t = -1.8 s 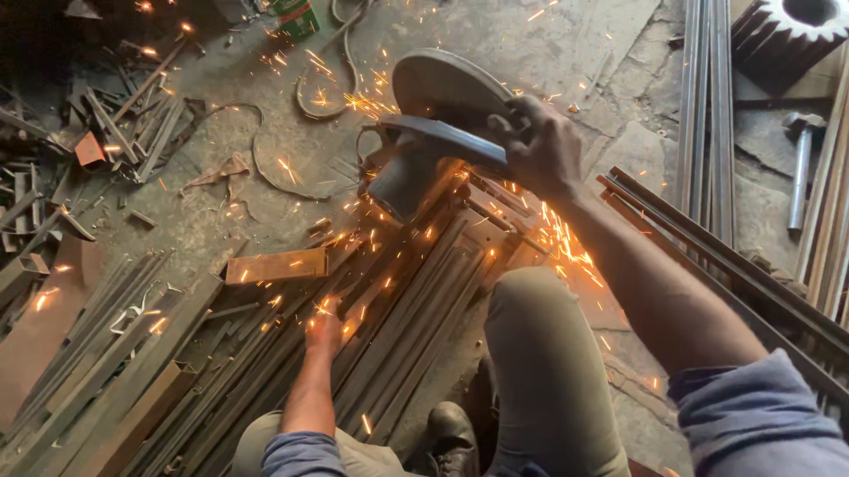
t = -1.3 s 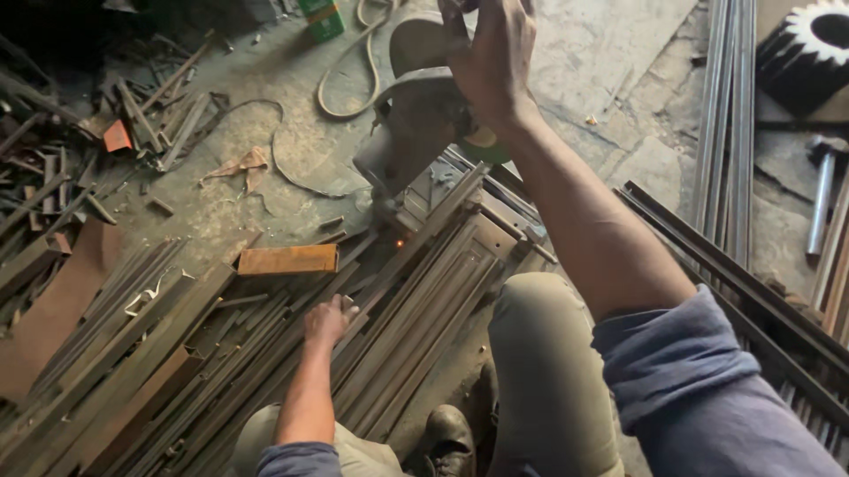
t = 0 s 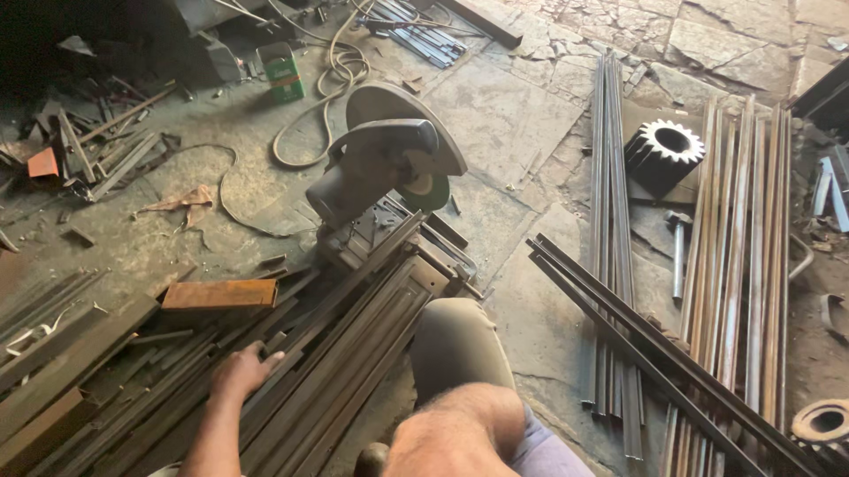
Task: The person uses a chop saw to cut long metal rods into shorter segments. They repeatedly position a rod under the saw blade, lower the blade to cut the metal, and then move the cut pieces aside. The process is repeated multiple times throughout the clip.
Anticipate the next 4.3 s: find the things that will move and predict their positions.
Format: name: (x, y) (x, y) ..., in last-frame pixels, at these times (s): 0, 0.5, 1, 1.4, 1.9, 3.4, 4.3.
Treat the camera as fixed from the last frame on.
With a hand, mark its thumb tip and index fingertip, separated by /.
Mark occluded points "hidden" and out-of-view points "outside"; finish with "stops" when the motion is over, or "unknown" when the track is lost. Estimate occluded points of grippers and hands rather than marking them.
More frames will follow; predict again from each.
long rusty angle iron rod: (272, 364) (274, 358) (277, 353) (290, 328) (284, 352) (414, 256) (634, 356)
left hand: (281, 353)/(261, 346) (284, 352)/(262, 347) (285, 350)/(259, 336) (282, 365)/(260, 343) (266, 367)/(261, 359) (370, 292)/(348, 239) (446, 305)/(459, 255)

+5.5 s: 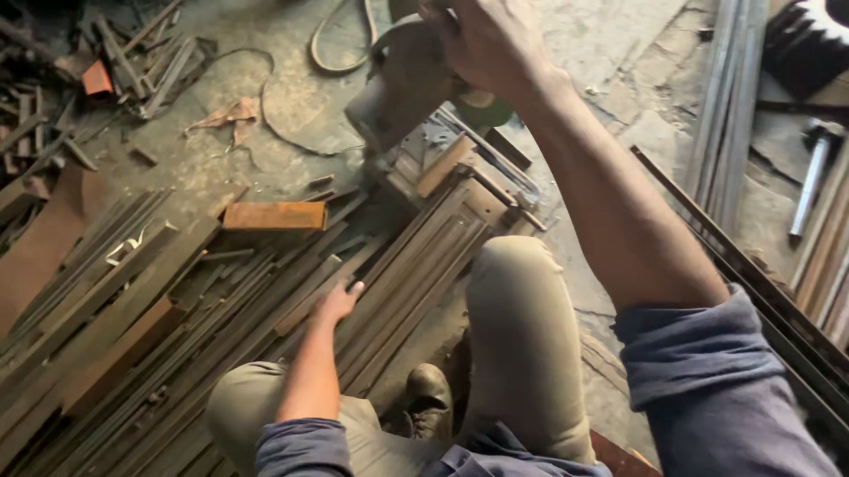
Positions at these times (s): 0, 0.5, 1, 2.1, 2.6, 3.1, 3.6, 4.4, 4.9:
chop saw cutting head: (431, 77) (427, 60) (436, 51) (442, 49) (451, 52) (449, 51) (452, 58) (464, 92) (468, 95)
long rusty angle iron rod: (332, 307) (339, 309) (340, 295) (317, 308) (325, 297) stops
left hand: (365, 283)/(346, 276) (373, 285)/(349, 287) (364, 266)/(355, 286) (341, 294)/(323, 319) (356, 281)/(328, 281) (348, 275)/(323, 284) stops
right hand: (428, 18)/(438, 5) (435, 40)/(451, 10) (436, 45)/(450, 15) (439, 17)/outside (445, 32)/(469, 1) outside (450, 58)/(475, 30) (502, 142)/(495, 94) (508, 147)/(499, 101)

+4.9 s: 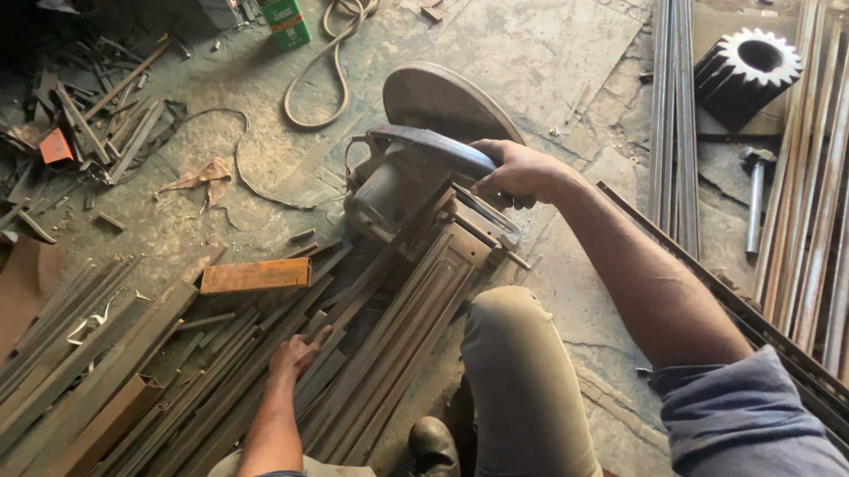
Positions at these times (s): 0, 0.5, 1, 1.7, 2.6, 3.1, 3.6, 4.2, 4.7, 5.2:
left hand: (328, 327)/(304, 336) (327, 328)/(304, 335) (323, 343)/(313, 328) (319, 343)/(309, 325) (321, 342)/(315, 328) (322, 339)/(316, 324) (312, 336)/(314, 314) (308, 332)/(311, 318) stops

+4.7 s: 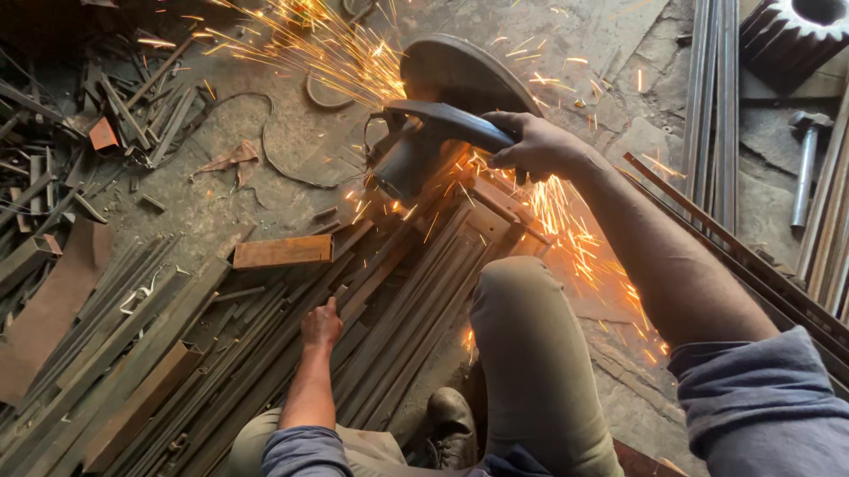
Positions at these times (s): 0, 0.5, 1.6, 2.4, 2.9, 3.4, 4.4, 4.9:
chop saw cutting head: (447, 119) (447, 120) (396, 94) (422, 103) stops
long rusty angle iron rod: (329, 321) (329, 321) (321, 332) (40, 423) (130, 376) (253, 359) (304, 323) (320, 323)
left hand: (333, 312)/(333, 298) (331, 311)/(333, 296) (340, 325)/(341, 302) (95, 336)/(78, 329) (20, 417)/(40, 406) (195, 366)/(207, 355) (334, 323)/(300, 315) (341, 310)/(333, 311)
right hand: (491, 165)/(477, 119) (492, 168)/(479, 121) (340, 19)/outside (453, 135)/(425, 113) (423, 220)/(383, 165) (361, 384)/(305, 318) (330, 314)/(334, 305) (320, 206)/(298, 174)

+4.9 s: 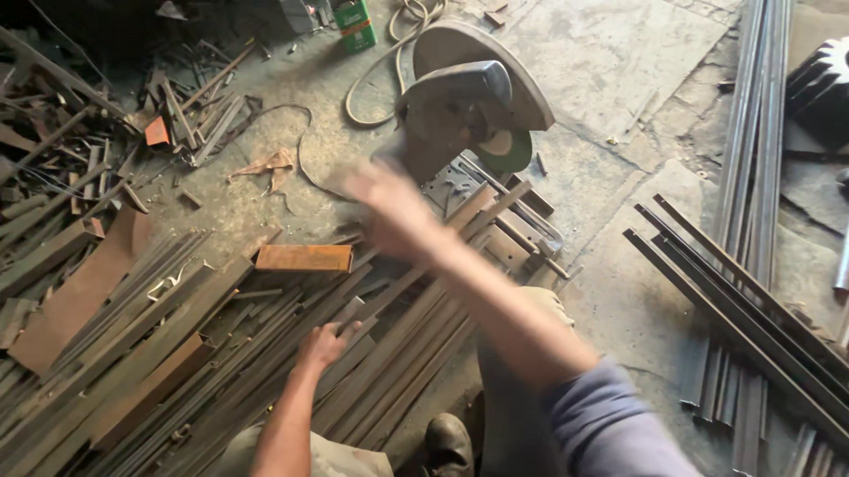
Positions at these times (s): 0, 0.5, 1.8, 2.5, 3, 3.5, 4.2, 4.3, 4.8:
chop saw cutting head: (467, 103) (437, 108) (453, 134) stops
left hand: (358, 324)/(348, 325) (350, 311)/(333, 316) (351, 306)/(334, 308) (353, 309)/(336, 309) (344, 323)/(335, 305) stops
right hand: (355, 217)/(339, 184) (458, 89)/(467, 75) (509, 183)/(491, 143) (511, 182)/(492, 152) (506, 179)/(494, 150) (505, 181)/(495, 142) (506, 183)/(498, 136) (505, 185)/(495, 139) (504, 184)/(490, 140)

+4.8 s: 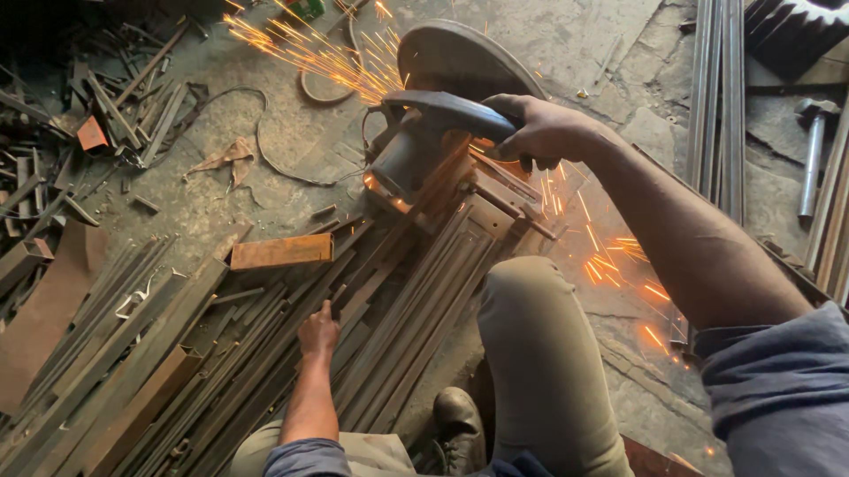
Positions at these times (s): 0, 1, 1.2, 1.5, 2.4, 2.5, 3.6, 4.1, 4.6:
chop saw cutting head: (444, 109) (445, 111) (445, 112) (447, 114) (445, 117) (439, 104) (398, 78) stops
long rusty angle iron rod: (325, 322) (325, 324) (325, 323) (325, 326) (325, 329) (325, 331) (562, 221) (789, 334) outside
left hand: (333, 312)/(328, 296) (331, 312)/(327, 296) (338, 311)/(327, 299) (338, 311)/(328, 298) (329, 318)/(327, 301) (332, 321)/(328, 302) (509, 239)/(540, 202) (208, 238)/(175, 225) (218, 259)/(179, 245)
right hand: (496, 158)/(475, 110) (498, 161)/(481, 106) (500, 163)/(483, 108) (501, 167)/(483, 111) (481, 137)/(492, 119) (462, 102)/(479, 103) (538, 236)/(540, 213) (772, 335)/(783, 321) outside

